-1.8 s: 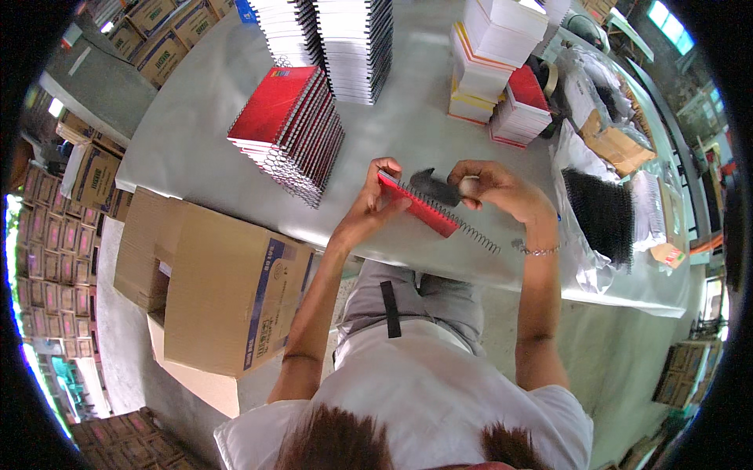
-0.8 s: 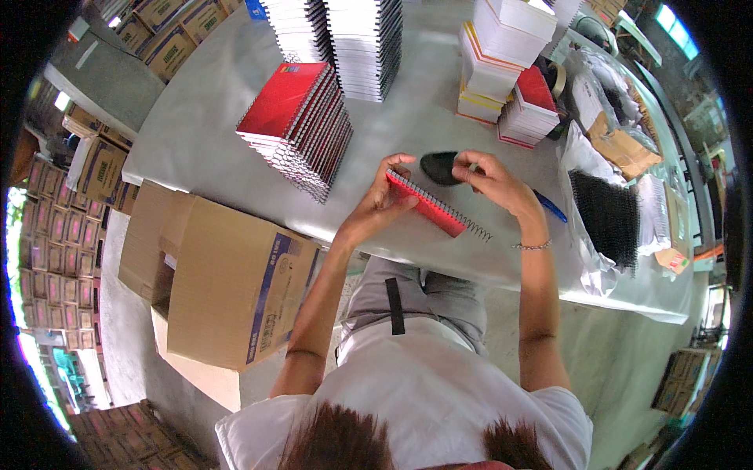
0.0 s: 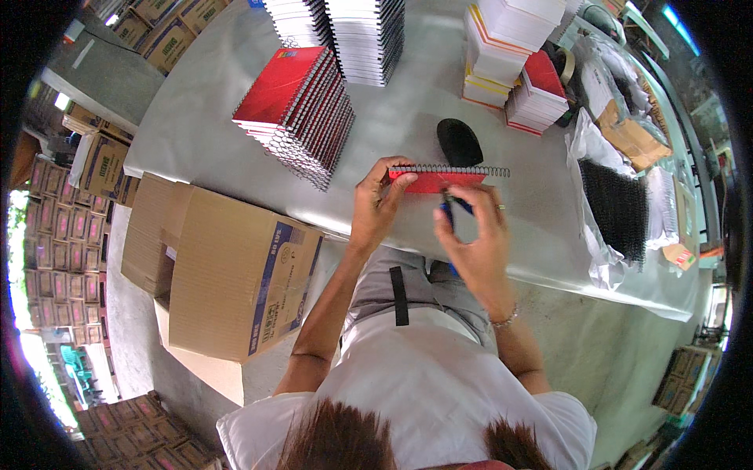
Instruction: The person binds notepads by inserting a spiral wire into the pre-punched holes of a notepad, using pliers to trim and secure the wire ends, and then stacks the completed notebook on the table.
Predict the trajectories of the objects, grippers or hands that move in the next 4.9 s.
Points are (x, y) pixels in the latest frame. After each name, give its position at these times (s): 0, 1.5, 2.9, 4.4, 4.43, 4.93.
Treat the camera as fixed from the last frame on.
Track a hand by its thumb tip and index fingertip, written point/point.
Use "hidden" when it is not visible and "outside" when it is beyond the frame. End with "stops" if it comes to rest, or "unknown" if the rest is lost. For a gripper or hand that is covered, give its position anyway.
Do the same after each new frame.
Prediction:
red notepad: (438, 181) (429, 169) (277, 79) stops
red notepad: (544, 74) (544, 74) (546, 73) (434, 184) (432, 184) (427, 184)
blue-handled pliers: (452, 216) (471, 229) (533, 187) stops
black spiral wire: (449, 169) (437, 144) (301, 83) stops
left hand: (412, 177)/(409, 168) (394, 170)/(388, 168) (242, 126)/(239, 123) (448, 198)/(440, 173) (451, 199)/(439, 173) (468, 197)/(439, 175)
right hand: (443, 214)/(457, 189) (463, 198)/(459, 186) (561, 85)/(562, 88) (609, 177)/(607, 166) (608, 174)/(606, 161) (495, 186)/(493, 175)

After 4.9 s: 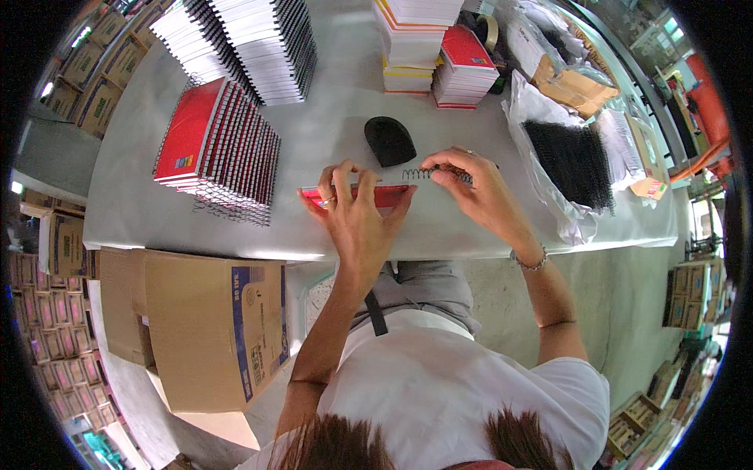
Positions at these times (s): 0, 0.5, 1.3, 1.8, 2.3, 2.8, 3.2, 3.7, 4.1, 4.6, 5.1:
black rubber pad: (389, 141) (389, 141) (389, 141) (389, 141) (389, 141) (389, 141) (380, 140) (420, 193) (411, 172) (412, 148) (411, 149)
black spiral wire: (438, 175) (440, 174) (435, 181) (434, 177) (434, 172) (433, 190) (438, 195) (447, 196) (455, 197) (430, 193) (426, 196)
left hand: (409, 194)/(374, 180) (407, 195)/(374, 183) (410, 195)/(373, 179) (406, 193)/(374, 177) (392, 191)/(372, 170) (371, 201)/(337, 185) (376, 201)/(326, 160) (378, 207)/(323, 161) (379, 203)/(326, 169) (395, 212)/(366, 187) (393, 208)/(370, 189)
right hand: (434, 177)/(429, 166) (434, 186)/(428, 167) (433, 189)/(425, 178) (427, 186)/(421, 174) (413, 179)/(417, 170) (410, 170)/(406, 150) (390, 165)/(395, 140) (446, 211)/(401, 163) (443, 178)/(399, 154) (424, 177)/(420, 123) (413, 197)/(413, 180)

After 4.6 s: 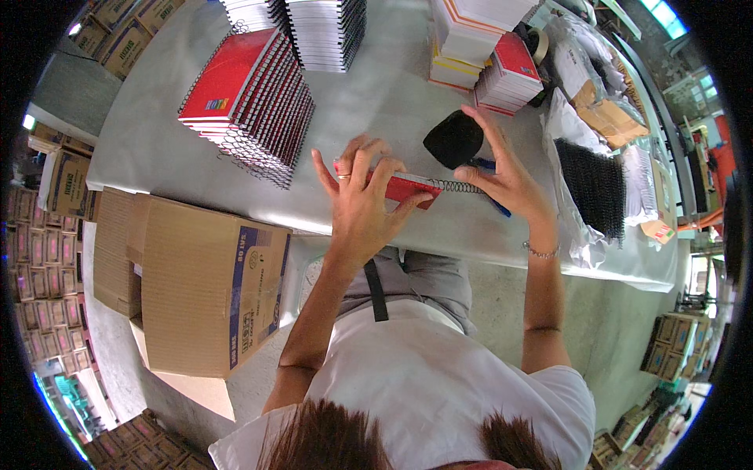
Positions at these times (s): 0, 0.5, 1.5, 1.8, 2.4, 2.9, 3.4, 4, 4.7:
red notepad: (394, 186) (389, 185) (385, 185) (386, 182) (385, 181) (380, 178) (384, 184) (389, 183) (389, 176)
black rubber pad: (453, 139) (452, 139) (454, 150) (451, 184) (437, 168) (427, 176) (417, 173) (411, 165) (405, 159)
black spiral wire: (461, 187) (457, 189) (480, 211) (472, 222) (456, 202) (442, 203) (437, 209) (432, 200) (425, 179)
left hand: (422, 199)/(399, 168) (421, 195)/(403, 171) (411, 199)/(365, 161) (413, 203)/(371, 164) (409, 199)/(366, 160) (402, 196)/(365, 155) (398, 200)/(363, 162) (398, 195)/(368, 154) (389, 179)/(357, 139)
right hand: (459, 171)/(465, 117) (444, 188)/(448, 171) (457, 173)/(445, 133) (461, 210)/(430, 171) (449, 187)/(425, 159) (435, 203)/(412, 167) (416, 191)/(403, 167) (422, 169)/(400, 152) (399, 142)/(401, 152)

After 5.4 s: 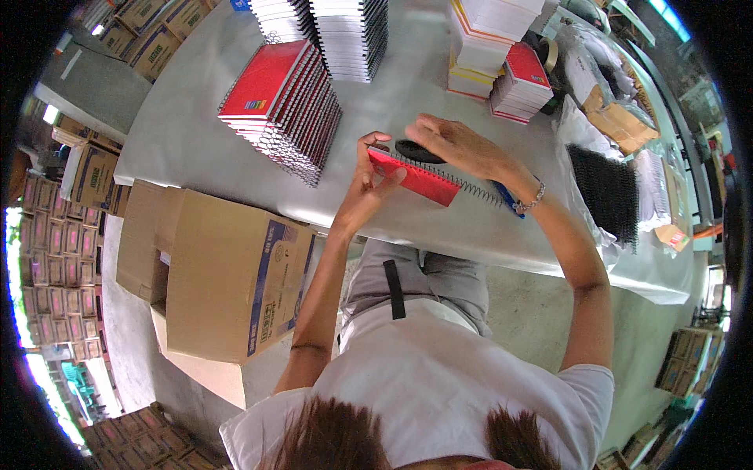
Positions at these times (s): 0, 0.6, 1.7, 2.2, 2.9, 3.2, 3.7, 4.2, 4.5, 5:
red notepad: (414, 176) (415, 177) (421, 177) (421, 176) (430, 170) (428, 172) (428, 172) (429, 172) (329, 98) (253, 63)
black rubber pad: (420, 152) (422, 150) (427, 139) (434, 129) (493, 123) stops
blue-handled pliers: (507, 195) (507, 195) (507, 195) (507, 195) (504, 185) (482, 194) (401, 214) (410, 226) (509, 177) (520, 184)
black spiral wire: (445, 177) (444, 180) (444, 165) (438, 164) (441, 157) (437, 156) (431, 156) (425, 154) (298, 60) (273, 50)
left hand: (408, 173)/(386, 136) (407, 171)/(390, 135) (394, 159)/(394, 132) (393, 159)/(396, 136) (401, 160)/(396, 155) (399, 167)/(397, 156) (393, 181)/(395, 167) (391, 186)/(394, 165) (287, 102)/(280, 84) (290, 5)/outside
right hand: (413, 132)/(430, 145) (422, 116)/(421, 142) (427, 90)/(430, 133) (426, 99)/(432, 120) (504, 194)/(518, 168) (477, 198)/(494, 174) (404, 218)/(415, 188) (429, 191)/(413, 201) (504, 177)/(510, 165) (512, 182)/(519, 162)

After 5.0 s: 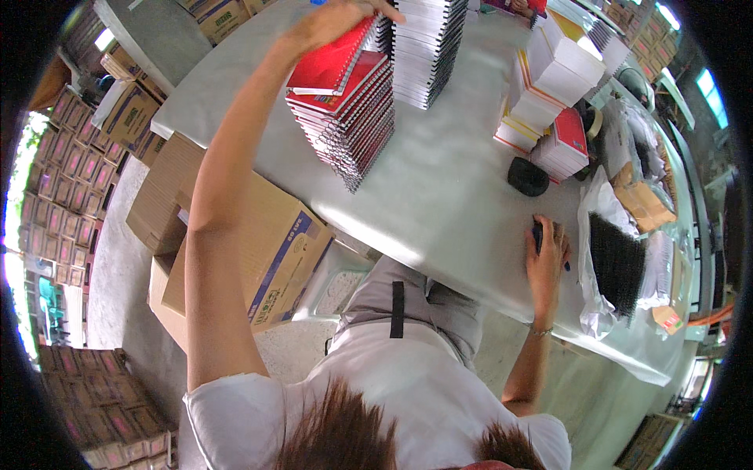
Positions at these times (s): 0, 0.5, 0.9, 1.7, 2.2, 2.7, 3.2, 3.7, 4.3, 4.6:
red notepad: (331, 61) (339, 78) stops
red notepad: (571, 130) (571, 130) (571, 130) (571, 130) (571, 130) (575, 128) (549, 165) (472, 206) stops
black spiral wire: (358, 56) (372, 84) stops
left hand: (373, 16)/(395, 17) (390, 72)/(381, 38) (389, 99)/(369, 39) (341, 108)/(338, 46) (372, 71)/(354, 16) (475, 85)/(455, 21) (533, 174)/(525, 139) (469, 206)/(479, 197) (503, 234)/(493, 209) (501, 231)/(491, 207)
right hand: (530, 235)/(542, 218) (528, 236)/(540, 218) (527, 235)/(539, 215) (517, 232)/(526, 214) (577, 163)/(581, 153) (579, 144)/(590, 145) (550, 215)/(571, 203) (593, 238)/(608, 232) (616, 234)/(617, 227) (553, 229)/(554, 215)

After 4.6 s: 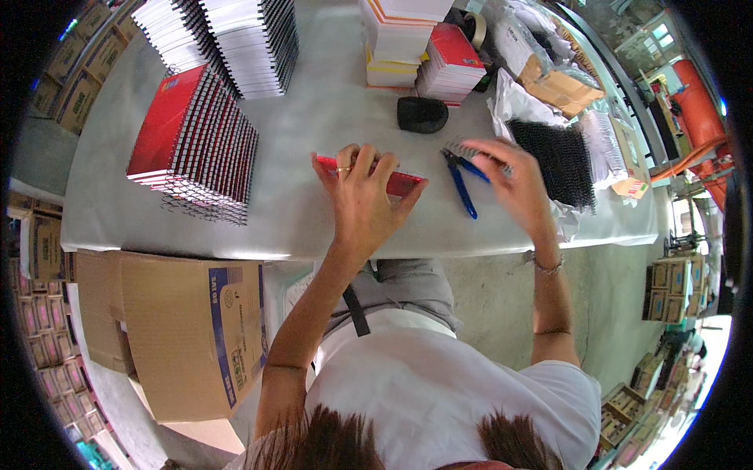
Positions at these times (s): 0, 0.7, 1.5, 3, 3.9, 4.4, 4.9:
red notepad: (371, 176) (372, 172) (368, 173) (368, 190) (366, 186) (372, 196) (368, 193)
black rubber pad: (422, 114) (422, 114) (422, 114) (427, 180) (410, 172) (436, 167) (397, 176)
black spiral wire: (476, 155) (460, 178) (432, 167) (439, 220) (392, 165) (432, 210) (406, 203)
left hand: (416, 186)/(393, 168) (420, 186)/(396, 165) (392, 179)/(394, 157) (389, 203)/(345, 150) (385, 201)/(320, 133) (373, 199)/(336, 161) (363, 192)/(339, 159)
right hand: (474, 161)/(469, 145) (437, 183)/(436, 168) (422, 172)/(426, 163) (458, 189)/(455, 185) (439, 188)/(439, 181) (451, 161)/(441, 174) (426, 193)/(431, 189)

